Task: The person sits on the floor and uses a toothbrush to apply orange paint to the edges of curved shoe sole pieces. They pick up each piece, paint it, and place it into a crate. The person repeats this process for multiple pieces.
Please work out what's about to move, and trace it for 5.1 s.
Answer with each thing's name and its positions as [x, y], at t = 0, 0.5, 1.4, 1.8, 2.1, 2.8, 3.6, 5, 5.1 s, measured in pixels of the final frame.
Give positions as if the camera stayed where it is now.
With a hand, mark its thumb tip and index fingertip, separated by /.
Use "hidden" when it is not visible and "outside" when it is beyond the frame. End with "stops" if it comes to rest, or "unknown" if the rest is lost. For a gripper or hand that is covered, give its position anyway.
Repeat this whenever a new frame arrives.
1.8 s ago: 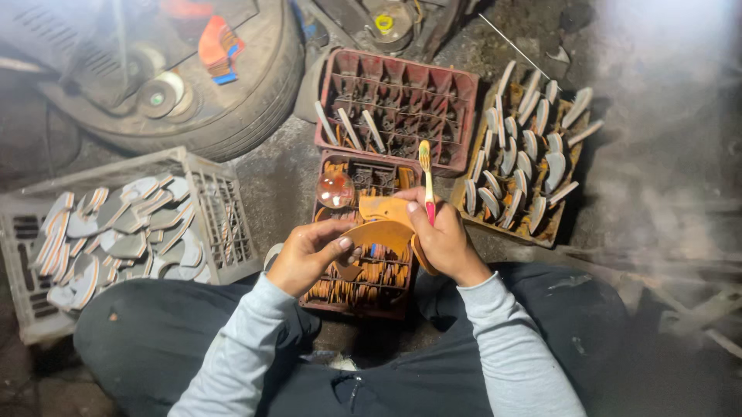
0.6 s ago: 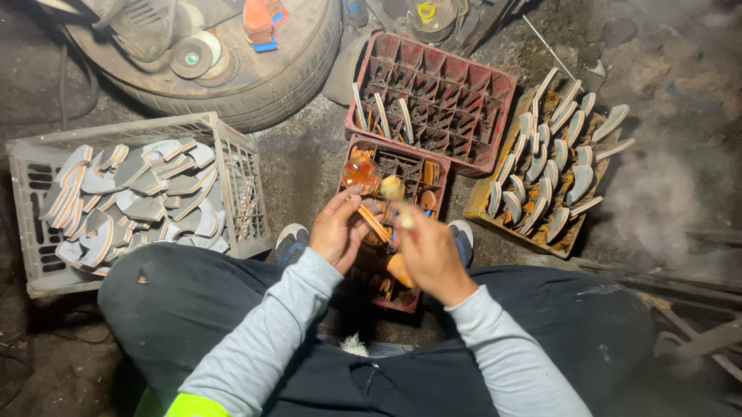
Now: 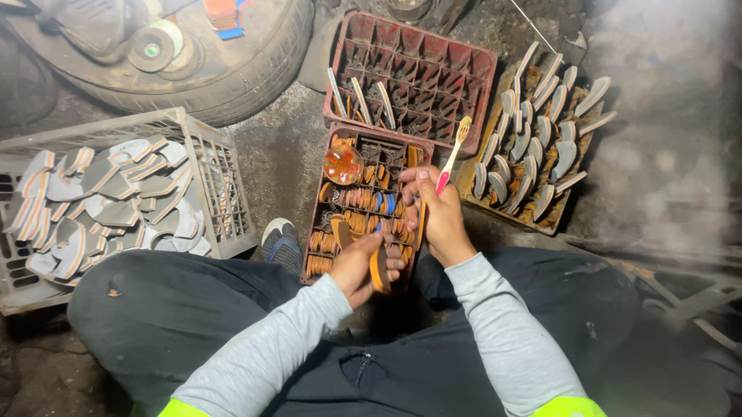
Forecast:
pink and cream toothbrush: [452, 159] [456, 170] [481, 160] [540, 149] [489, 191] [451, 203] [407, 227] [396, 199] [394, 205]
curved orange sole piece: [421, 224] [420, 233] [466, 201] [506, 182] [470, 244] [434, 269] [415, 291] [374, 229] [371, 223]
stack of orange sole pieces: [379, 269] [389, 281] hidden hidden [398, 222] [375, 262] [385, 278] [356, 244] [348, 240]
left hand: [376, 234]/[389, 239] [398, 236]/[410, 244] [391, 206]/[390, 198] [409, 189]/[409, 179] [407, 176]/[425, 181] [368, 235]/[385, 223] [386, 251]/[407, 242] [343, 211]/[358, 196] [335, 205]/[349, 194]
right hand: [423, 172]/[404, 178] [426, 181]/[407, 185] [492, 187]/[492, 181] [538, 170]/[532, 166] [490, 212]/[481, 212] [446, 234]/[439, 234] [414, 258]/[397, 243] [390, 231]/[396, 235] [378, 245]/[388, 240]

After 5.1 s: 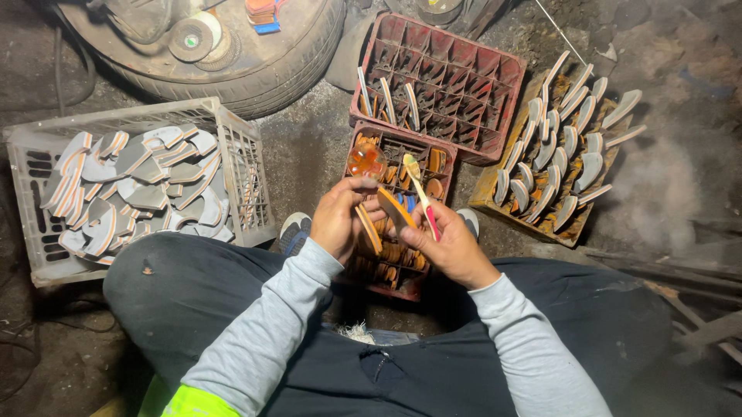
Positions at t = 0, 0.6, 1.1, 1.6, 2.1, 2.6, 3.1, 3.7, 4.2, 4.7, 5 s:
pink and cream toothbrush: [421, 195] [406, 200] [400, 212] [394, 208] [400, 204] [371, 219] [360, 238] [360, 234] [359, 231] [397, 205] [414, 196]
curved orange sole piece: [397, 211] [386, 227] [384, 224] [389, 224] [386, 218] [369, 231] [365, 226] [364, 230] [364, 232] [385, 243] [405, 246]
stack of orange sole pieces: [369, 229] [374, 232] [376, 231] [382, 224] [376, 221] [354, 234] [351, 225] [349, 226] [363, 239] stops
left hand: [358, 193]/[372, 184] [373, 194]/[385, 187] [370, 192]/[385, 179] [371, 184]/[387, 170] [371, 194]/[383, 184] [278, 153]/[280, 133] [300, 158]/[305, 143] [308, 161]/[313, 152] [311, 163]/[313, 153] [363, 201]/[374, 213] [375, 225]/[384, 237]
right hand: [403, 233]/[412, 230] [395, 226]/[390, 227] [388, 256]/[392, 236] [379, 256]/[378, 230] [388, 254]/[387, 220] [369, 249]/[384, 231] [372, 255]/[376, 241] [374, 254]/[377, 240] [374, 253]/[375, 234] [413, 251]/[405, 233] [436, 241]/[419, 226]

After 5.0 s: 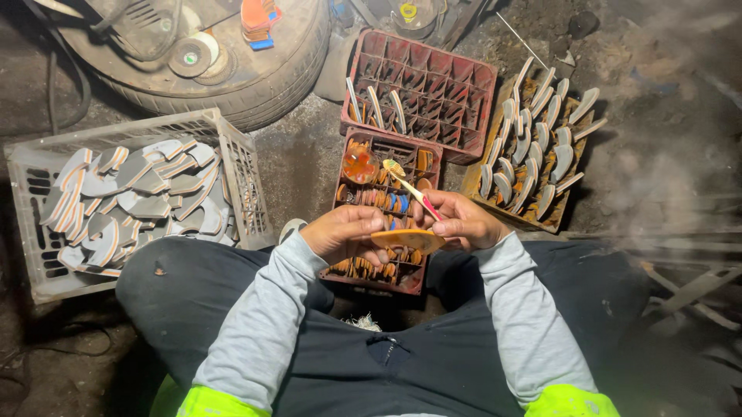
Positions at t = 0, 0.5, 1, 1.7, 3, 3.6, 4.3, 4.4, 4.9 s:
pink and cream toothbrush: [414, 191] [413, 164] [369, 172] [388, 167] [392, 184] [419, 162] [420, 159] [396, 177] [416, 170]
curved orange sole piece: [408, 239] [390, 204] [318, 152] [316, 153] [368, 166] [369, 169] [369, 171] [368, 170] [360, 165]
left hand: [379, 220]/[387, 232] [366, 210]/[375, 211] [304, 166]/[309, 148] [305, 167]/[308, 148] [347, 177]/[365, 167] [349, 181]/[363, 166] [347, 183]/[360, 169] [348, 180]/[361, 165] [339, 179]/[354, 163]
right hand: [438, 230]/[420, 219] [431, 181]/[416, 191] [386, 181]/[386, 172] [404, 171]/[404, 165] [420, 190]/[415, 181] [429, 178]/[427, 169] [431, 174]/[429, 165] [416, 184]/[413, 176] [431, 183]/[429, 172]

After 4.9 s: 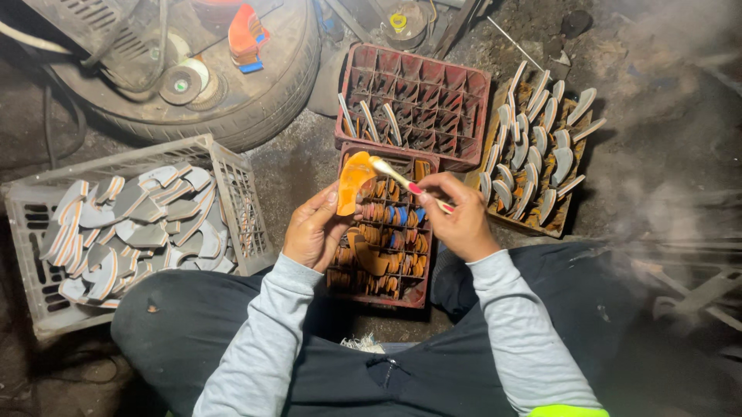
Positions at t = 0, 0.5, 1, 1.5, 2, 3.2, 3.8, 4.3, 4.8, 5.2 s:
pink and cream toothbrush: [408, 184] [371, 187] [374, 183] [386, 180] [397, 182] [403, 175] [384, 187] [407, 172] [397, 176] [400, 174]
curved orange sole piece: [352, 181] [319, 172] [319, 172] [334, 175] [344, 176] [359, 184] stops
left hand: [332, 196]/[347, 179] [304, 191]/[311, 172] [305, 189]/[312, 171] [314, 187]/[328, 174] [324, 192]/[338, 176] [335, 196]/[349, 181] stops
right hand: [424, 196]/[421, 186] [392, 195]/[387, 187] [393, 189]/[391, 186] [406, 192]/[401, 183] [411, 196]/[408, 188] [421, 184]/[417, 177] [406, 196]/[401, 187] [419, 188]/[415, 180] [412, 187]/[410, 179] [413, 186]/[409, 179]

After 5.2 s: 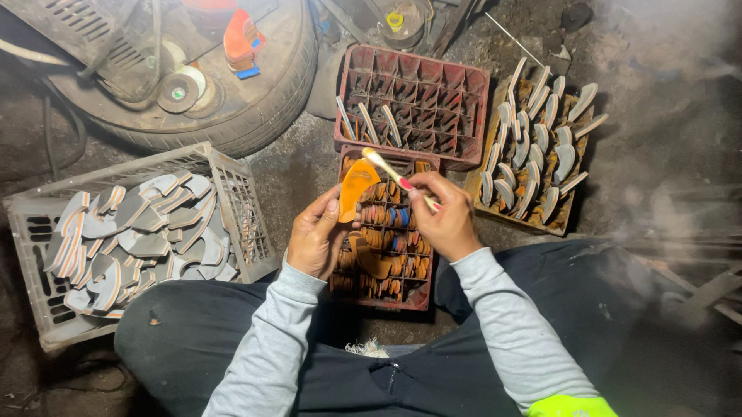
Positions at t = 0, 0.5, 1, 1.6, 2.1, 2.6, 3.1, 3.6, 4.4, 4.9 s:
pink and cream toothbrush: [400, 180] [406, 182] [397, 170] [405, 173] [393, 174] [371, 191] [370, 191] [387, 196] [378, 212] [376, 217]
curved orange sole piece: [355, 189] [342, 181] [337, 181] [370, 215] [338, 207] [327, 203] [328, 204] [324, 203] [339, 206] [340, 206]
left hand: [334, 202]/[345, 183] [322, 199]/[333, 180] [327, 205]/[324, 175] [359, 234]/[324, 171] [335, 231]/[324, 199] [329, 226]/[313, 198] [327, 227]/[314, 198] [325, 223]/[312, 197] [341, 229]/[328, 201] [343, 227]/[329, 199]
right hand: [413, 191]/[409, 184] [418, 196]/[415, 187] [408, 200]/[394, 203] [404, 202]/[395, 212] [407, 194]/[407, 197] [392, 200]/[390, 192] [389, 197]/[386, 192] [406, 201]/[407, 199] [405, 222]/[402, 213] [405, 218]/[400, 210]

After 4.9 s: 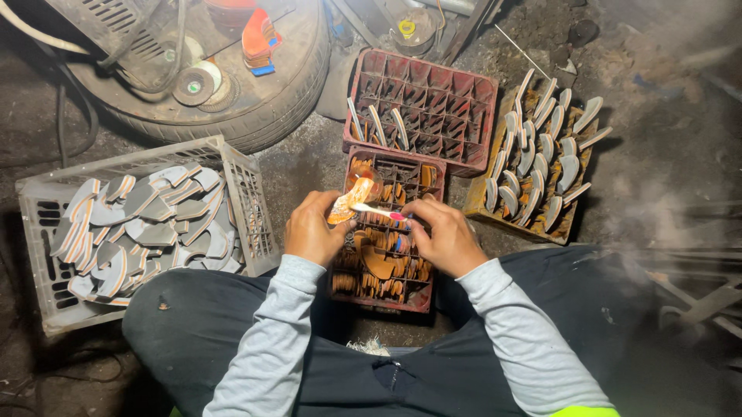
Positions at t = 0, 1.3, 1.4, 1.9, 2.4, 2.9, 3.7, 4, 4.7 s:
pink and cream toothbrush: [386, 213] [406, 192] [404, 194] [403, 197] [415, 188] [433, 160] [460, 155] [478, 95] [425, 122]
curved orange sole piece: [350, 202] [354, 200] [354, 200] [353, 204] [356, 203] [369, 206] [420, 207] [448, 134] [421, 146]
left hand: [353, 222]/[340, 195] [357, 220]/[342, 195] [356, 221]/[341, 195] [357, 222]/[341, 196] [353, 223]/[341, 197] [374, 231]/[364, 200] [412, 256]/[370, 193] [411, 251]/[374, 186] [405, 258]/[374, 198]
right hand: [415, 216]/[410, 208] [420, 208]/[415, 201] [422, 206]/[417, 199] [424, 208]/[419, 199] [431, 202]/[427, 196] [449, 184]/[442, 178] [435, 194]/[434, 179] [448, 130]/[457, 114] [422, 150]/[425, 138]

